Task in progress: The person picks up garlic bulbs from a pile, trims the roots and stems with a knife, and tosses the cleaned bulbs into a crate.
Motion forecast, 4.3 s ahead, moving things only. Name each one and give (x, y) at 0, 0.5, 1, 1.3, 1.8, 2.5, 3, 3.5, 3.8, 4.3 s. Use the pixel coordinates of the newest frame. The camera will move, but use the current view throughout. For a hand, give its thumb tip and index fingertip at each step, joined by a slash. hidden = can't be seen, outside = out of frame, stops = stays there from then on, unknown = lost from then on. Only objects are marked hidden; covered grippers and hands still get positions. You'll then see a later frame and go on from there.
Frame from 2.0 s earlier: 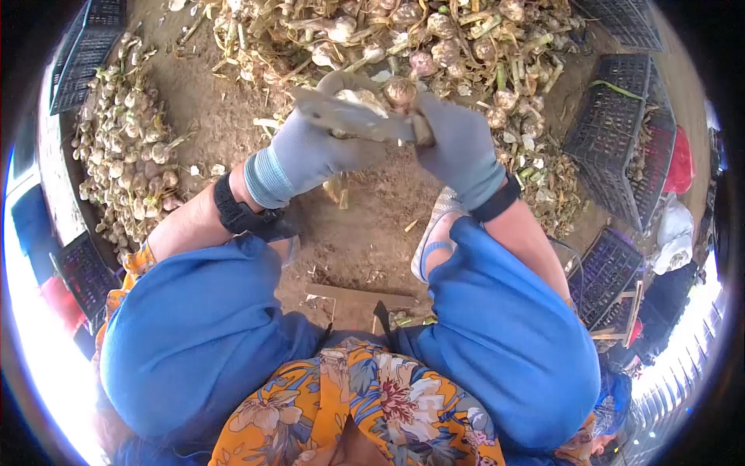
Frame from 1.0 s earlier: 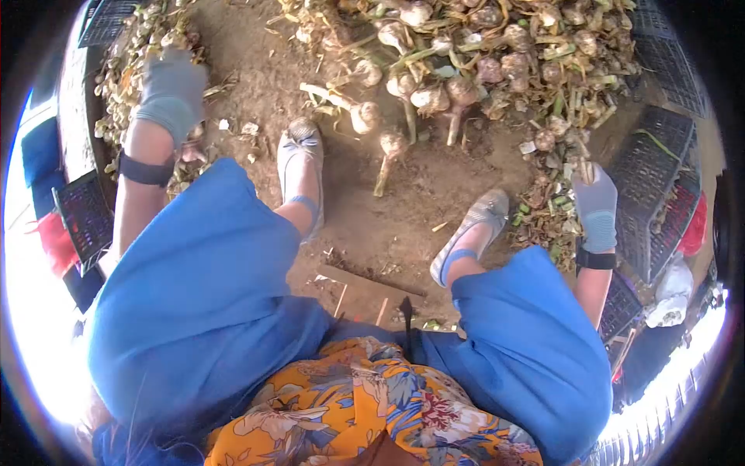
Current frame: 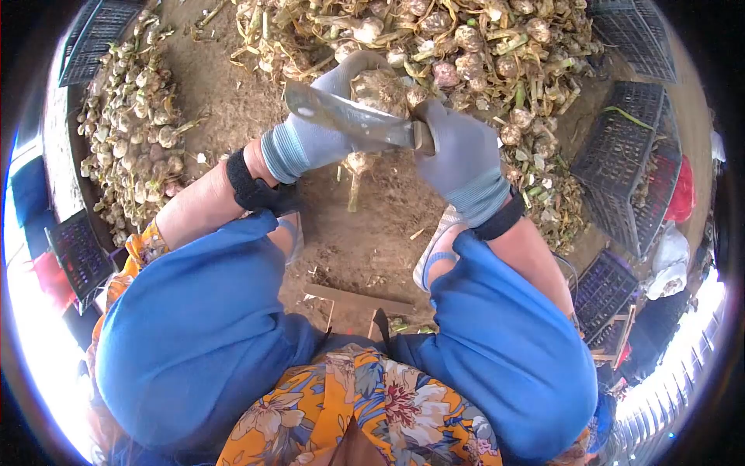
knife with wooden handle: (363, 120) (382, 109) (401, 99) (420, 108) (388, 124) (442, 115) (354, 122) (492, 111) (356, 130) (502, 121)
large garlic bulb: (378, 93) (412, 164) (382, 117) (378, 116) (359, 130) hidden hidden hidden hidden hidden
garlic bulb: (327, 95) (327, 95) (327, 95) (327, 95) (327, 95) (338, 86) (374, 100) (370, 116) hidden hidden
left hand: (391, 146)/(389, 69) (420, 205)/(442, 111) (391, 154)/(399, 80) (390, 171)/(389, 88) (361, 182)/(361, 172) (346, 105)/(339, 72) (398, 140)/(386, 83) (379, 148)/(384, 102) (377, 158)/(382, 148) (199, 133)/(198, 132)
right hand: (416, 144)/(425, 118) (490, 130)/(495, 125) (441, 135)/(447, 123) (450, 123)/(452, 112) (431, 130)/(433, 123) (454, 143)/(459, 140) (412, 140)/(419, 123) (486, 126)/(492, 123) (420, 138)/(416, 122) (517, 151)/(525, 139)

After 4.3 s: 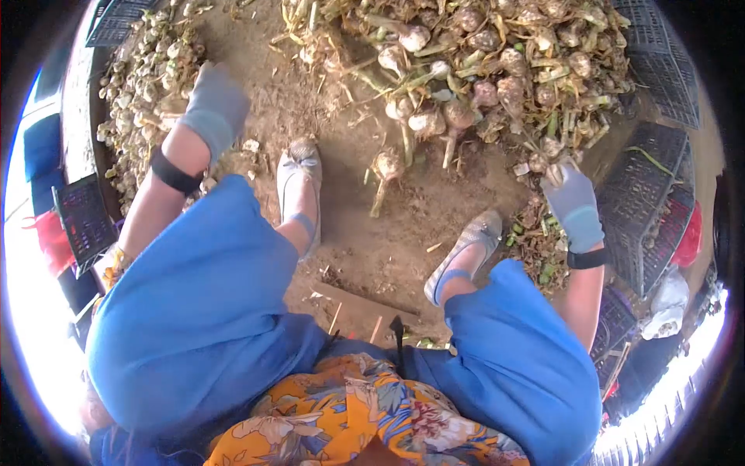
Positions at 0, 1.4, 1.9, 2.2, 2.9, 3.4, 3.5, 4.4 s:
knife with wooden handle: (536, 149) (517, 103) (422, 123) (423, 123) (509, 142) (486, 143) (486, 144) (408, 127)
brownish garlic bulb: (392, 57) (467, 106) (438, 97) (434, 104) hidden hidden hidden hidden
left hand: (231, 114)/(230, 113) (473, 159)/(486, 96) (442, 170)/(464, 85) (435, 154)/(462, 99) (305, 85)/(284, 50) (405, 56)/(401, 35) (393, 66)/(392, 43) (428, 159)/(436, 111)
right hand: (546, 180)/(554, 170) (501, 121)/(480, 130) (472, 146)/(476, 139) (467, 145)/(469, 136) (510, 174)/(518, 173) (493, 178)/(505, 171) (493, 185)/(501, 180) (455, 144)/(458, 125)

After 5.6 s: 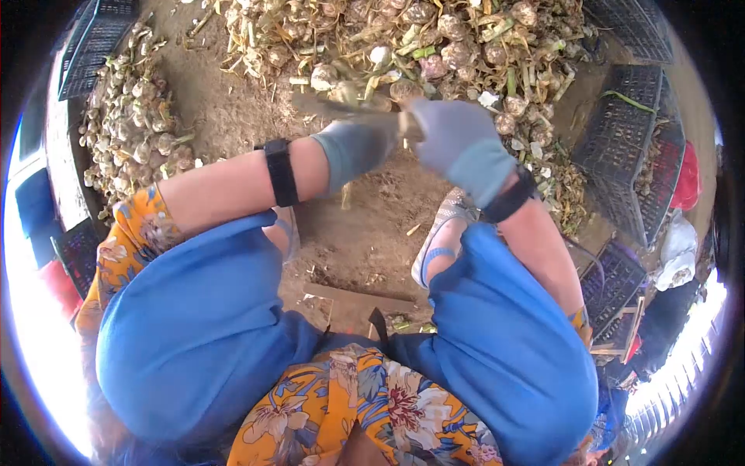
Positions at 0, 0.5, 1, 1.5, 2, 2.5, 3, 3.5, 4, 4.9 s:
knife with wooden handle: (361, 114) (492, 116) (393, 90) (428, 43) (383, 99) (405, 107) (355, 116) (419, 79) (452, 101) (682, 171)
white garlic bulb: (324, 77) (324, 77) (341, 82) (374, 97) (348, 82) (355, 102) (345, 93) (350, 107) hidden hidden
left hand: (367, 143)/(373, 135) (264, 101)/(260, 80) (349, 92)/(359, 84) (385, 126)/(385, 87) (369, 123)/(375, 75) (376, 149)/(387, 96) (359, 132)/(368, 86) (371, 139)/(358, 81) (288, 66)/(276, 61) (367, 35)/(356, 28)
right hand: (412, 130)/(415, 115) (492, 138)/(497, 133) (424, 117)/(430, 112) (400, 84)/(395, 79) (415, 110)/(418, 106) (421, 110)/(424, 101) (403, 119)/(412, 110) (447, 114)/(453, 107) (459, 132)/(466, 123) (644, 162)/(653, 147)

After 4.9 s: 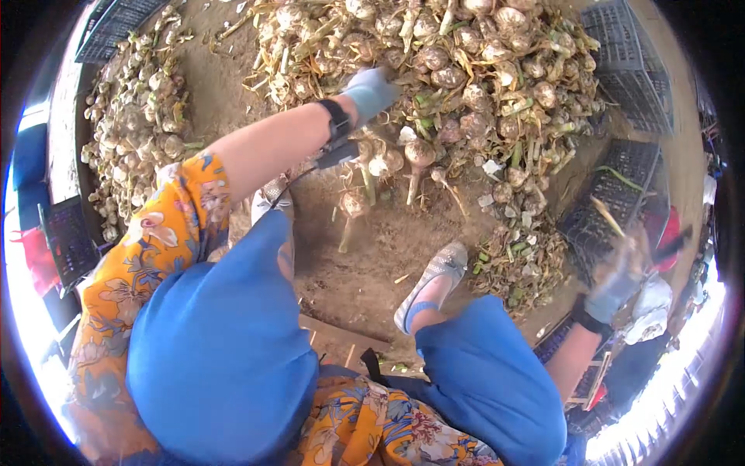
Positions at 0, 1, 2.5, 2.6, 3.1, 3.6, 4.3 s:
knife with wooden handle: (658, 254) (522, 155) (498, 168) (490, 177) (672, 279) (477, 187) (675, 275)
small garlic bulb with thin stem: (438, 174) (438, 174) (445, 188) (439, 199) hidden hidden hidden
left hand: (396, 89)/(386, 78) (388, 98)/(401, 74) (435, 223)/(435, 193) (438, 232)/(434, 197) (420, 201)/(452, 184) (419, 208)/(423, 201) (307, 96)/(301, 91)
right hand: (623, 245)/(634, 231) (483, 187)/(490, 161) (457, 198)/(454, 163) (444, 211)/(445, 178) (642, 259)/(653, 248) (456, 229)/(459, 198) (641, 249)/(651, 244)

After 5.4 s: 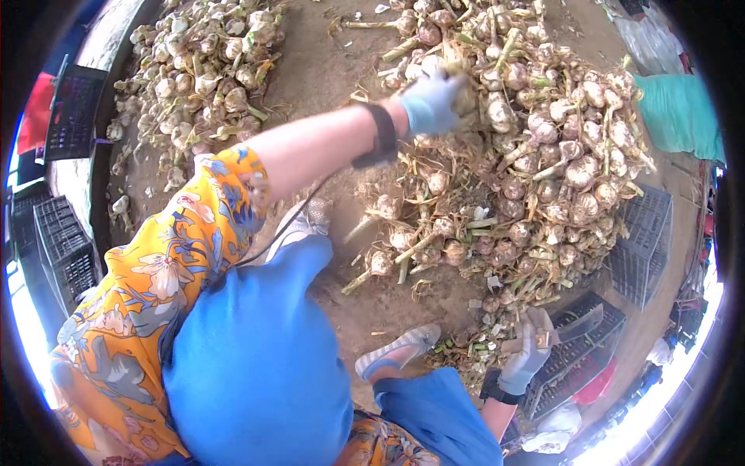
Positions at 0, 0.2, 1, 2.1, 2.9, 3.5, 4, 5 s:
knife with wooden handle: (565, 332) (557, 325) (556, 314) (557, 318) (566, 317) (563, 324) (553, 301) (601, 424)
garlic bulb with stalk: hidden hidden hidden (373, 100) (418, 111) (418, 111) hidden hidden
handful of small garlic bulbs: hidden hidden hidden hidden hidden hidden (439, 102) (602, 417)
left hand: (453, 108)/(458, 83) (440, 150)/(461, 118) (392, 80)/(399, 72) (347, 128)/(353, 111) (403, 41)/(431, 32) (408, 72)/(412, 62) (431, 67)/(452, 65) (589, 430)/(605, 405)
right hand: (532, 325)/(543, 312) (525, 322)/(535, 307) (520, 311)/(528, 296) (519, 318)/(528, 303) (533, 315)/(538, 301) (528, 319)/(535, 305) (509, 306)/(518, 283) (586, 424)/(606, 415)

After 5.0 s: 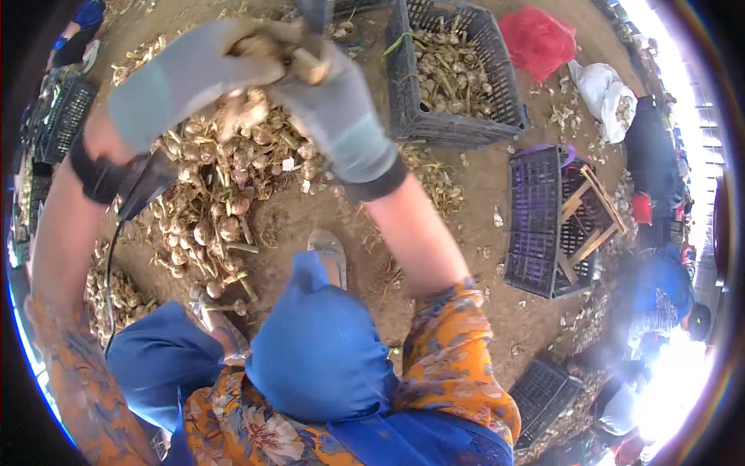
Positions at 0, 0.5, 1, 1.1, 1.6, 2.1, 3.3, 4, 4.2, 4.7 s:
knife with wooden handle: (312, 29) (449, 52) (471, 112) (430, 123) (264, 131) (200, 149) (229, 143) (233, 135) (237, 136) (235, 152)
handful of small garlic bulbs: (262, 52) (415, 85) hidden hidden hidden hidden hidden hidden hidden hidden
left hand: (271, 72)/(277, 44) (372, 81)/(361, 67) (154, 170)/(148, 164) (145, 220)/(138, 214) (193, 253)/(186, 251) (142, 218)/(139, 216) (126, 185)/(121, 179) (119, 146)/(117, 137) (131, 123)/(134, 121) (139, 129)/(142, 120)
right hand: (261, 86)/(267, 42) (424, 71)/(420, 58) (423, 126)/(427, 106) (398, 132)/(403, 112) (247, 162)/(250, 136) (197, 189)/(204, 163) (224, 183)/(228, 163) (227, 177)/(230, 157) (231, 177)/(232, 157) (228, 192)/(228, 171)

